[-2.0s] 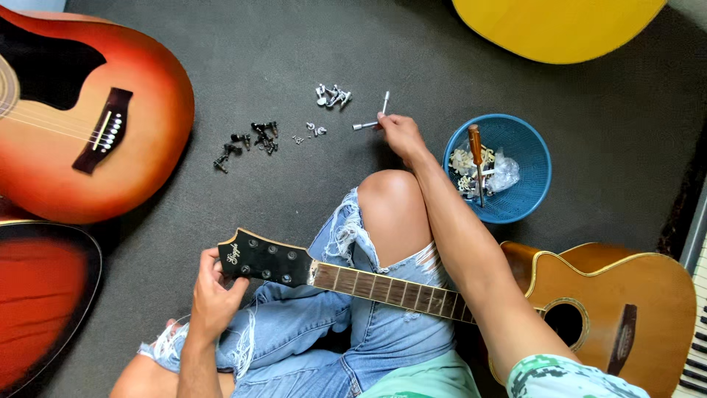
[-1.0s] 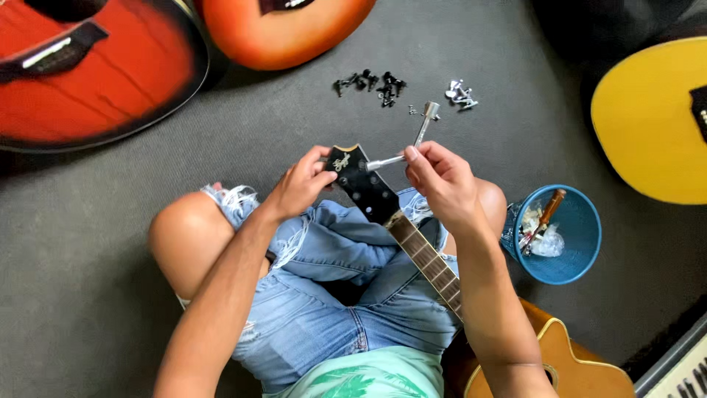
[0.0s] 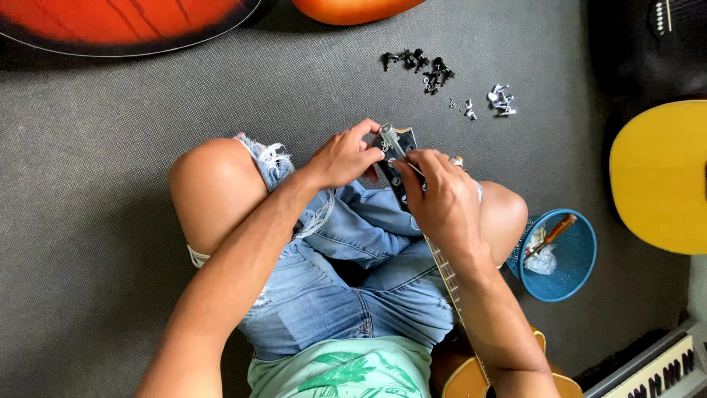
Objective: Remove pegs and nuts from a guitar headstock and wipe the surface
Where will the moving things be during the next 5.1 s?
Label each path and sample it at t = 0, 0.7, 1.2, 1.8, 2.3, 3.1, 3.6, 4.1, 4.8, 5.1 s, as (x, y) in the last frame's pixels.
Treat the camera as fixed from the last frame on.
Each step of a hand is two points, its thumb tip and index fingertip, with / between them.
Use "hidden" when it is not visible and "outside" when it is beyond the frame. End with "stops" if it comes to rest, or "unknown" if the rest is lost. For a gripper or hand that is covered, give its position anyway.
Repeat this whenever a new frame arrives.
natural wood acoustic guitar with black headstock: (454, 296) (468, 312) (466, 313) (465, 313) (468, 314) (468, 315) (468, 314) (470, 317) (476, 313) (471, 307)
silver Y-shaped socket wrench: (404, 158) (389, 151) (382, 156) (381, 162) (382, 163) (386, 152) (384, 153) (392, 149) stops
left hand: (378, 154)/(380, 137) (380, 148)/(383, 136) (381, 146)/(384, 138) (383, 144)/(386, 135) (384, 151)/(383, 133) (373, 171)/(363, 177) (373, 169)/(369, 179) (370, 153)/(387, 148) (366, 117)/(389, 126) (368, 112)/(383, 131)

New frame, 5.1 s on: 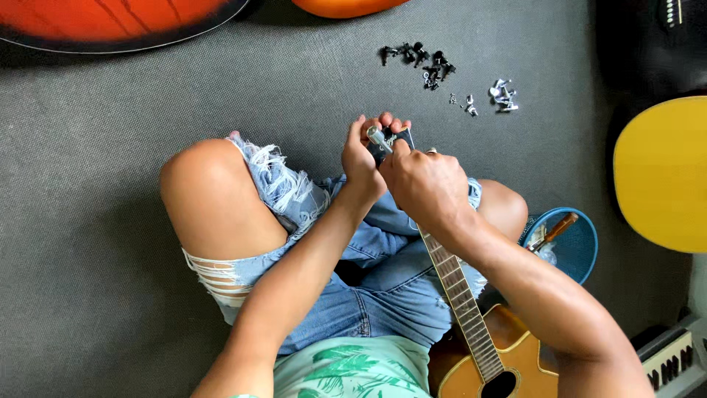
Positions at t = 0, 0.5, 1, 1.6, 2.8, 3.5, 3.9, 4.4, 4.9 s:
silver Y-shaped socket wrench: (388, 149) (378, 166) (387, 195) (419, 163) (392, 199) (407, 162) (387, 158) (395, 204) (421, 166)
right hand: (396, 163)/(404, 167) (385, 165)/(400, 159) (397, 166)/(392, 166) (400, 163)/(427, 178) (393, 166)/(390, 171) (396, 173)/(418, 182) (387, 171)/(406, 177) (403, 168)/(399, 170) (410, 175)/(442, 183)

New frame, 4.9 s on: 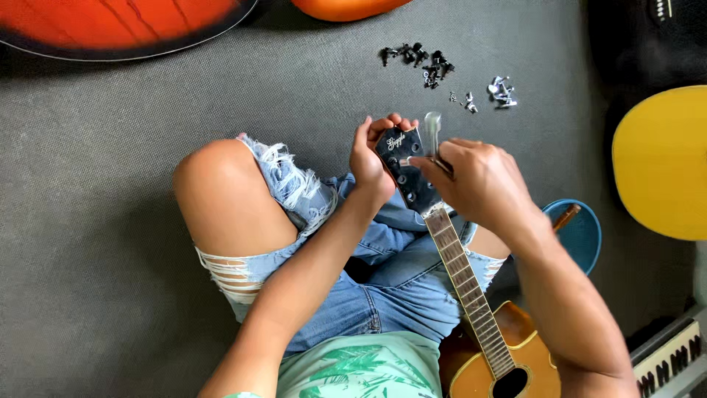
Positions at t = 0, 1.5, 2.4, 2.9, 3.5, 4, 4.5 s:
silver Y-shaped socket wrench: (431, 159) (435, 154) (386, 165) (407, 184) (400, 153) (388, 189) (404, 192)
right hand: (421, 168)/(452, 175) (427, 163)/(453, 176) (403, 169)/(406, 174) (415, 169)/(412, 173) (400, 169)/(413, 174) (403, 172)/(401, 170) (413, 170)/(411, 168)

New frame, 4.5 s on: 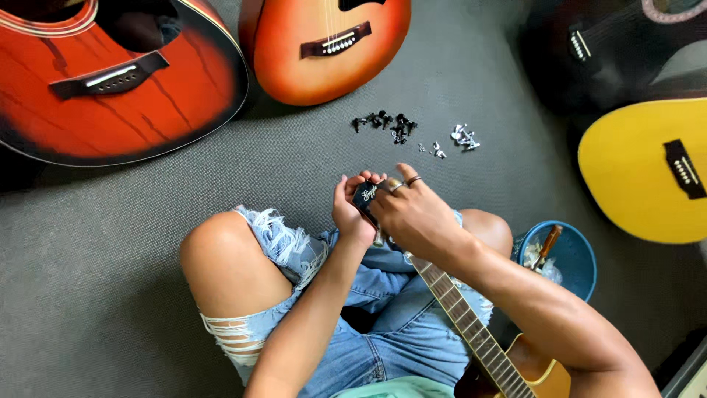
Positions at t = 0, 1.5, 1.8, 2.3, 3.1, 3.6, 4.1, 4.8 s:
natural wood acoustic guitar with black headstock: (473, 331) (504, 346) (502, 344) (490, 343) (471, 295) (472, 298) (478, 301) (478, 302)
silver Y-shaped socket wrench: (380, 233) (483, 187) stops
left hand: (345, 176)/(363, 180) (368, 178)/(381, 187) (368, 177)/(379, 186) (350, 174)/(370, 170) (359, 181)/(374, 214) (357, 179)/(373, 216) (362, 172)/(377, 211) (362, 172)/(376, 210)
right hand: (382, 212)/(380, 211) (487, 181)/(485, 187) (495, 183)/(496, 186) (476, 191)/(476, 185) (369, 210)/(373, 203) (371, 205)/(378, 204) (374, 207)/(377, 203) (376, 210)/(376, 202)

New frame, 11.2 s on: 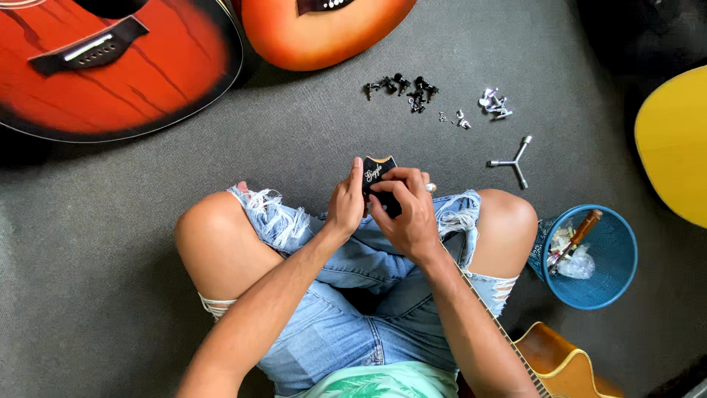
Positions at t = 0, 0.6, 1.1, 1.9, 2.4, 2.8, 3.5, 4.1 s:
natural wood acoustic guitar with black headstock: (485, 305) (482, 307) (444, 286) (438, 279) (439, 281) (440, 280) (438, 280) (517, 356)
left hand: (355, 155)/(372, 191) (354, 156)/(371, 190) (354, 156)/(371, 191) (356, 155)/(372, 193) (357, 155)/(374, 190) (359, 157)/(376, 191) (371, 186)/(376, 189) (369, 185)/(374, 189)
right hand: (372, 194)/(374, 188) (370, 196)/(374, 189) (392, 195)/(398, 186) (374, 203)/(380, 192) (374, 201)/(377, 190) (372, 202)/(378, 190) (373, 205)/(378, 189) (371, 200)/(377, 189)

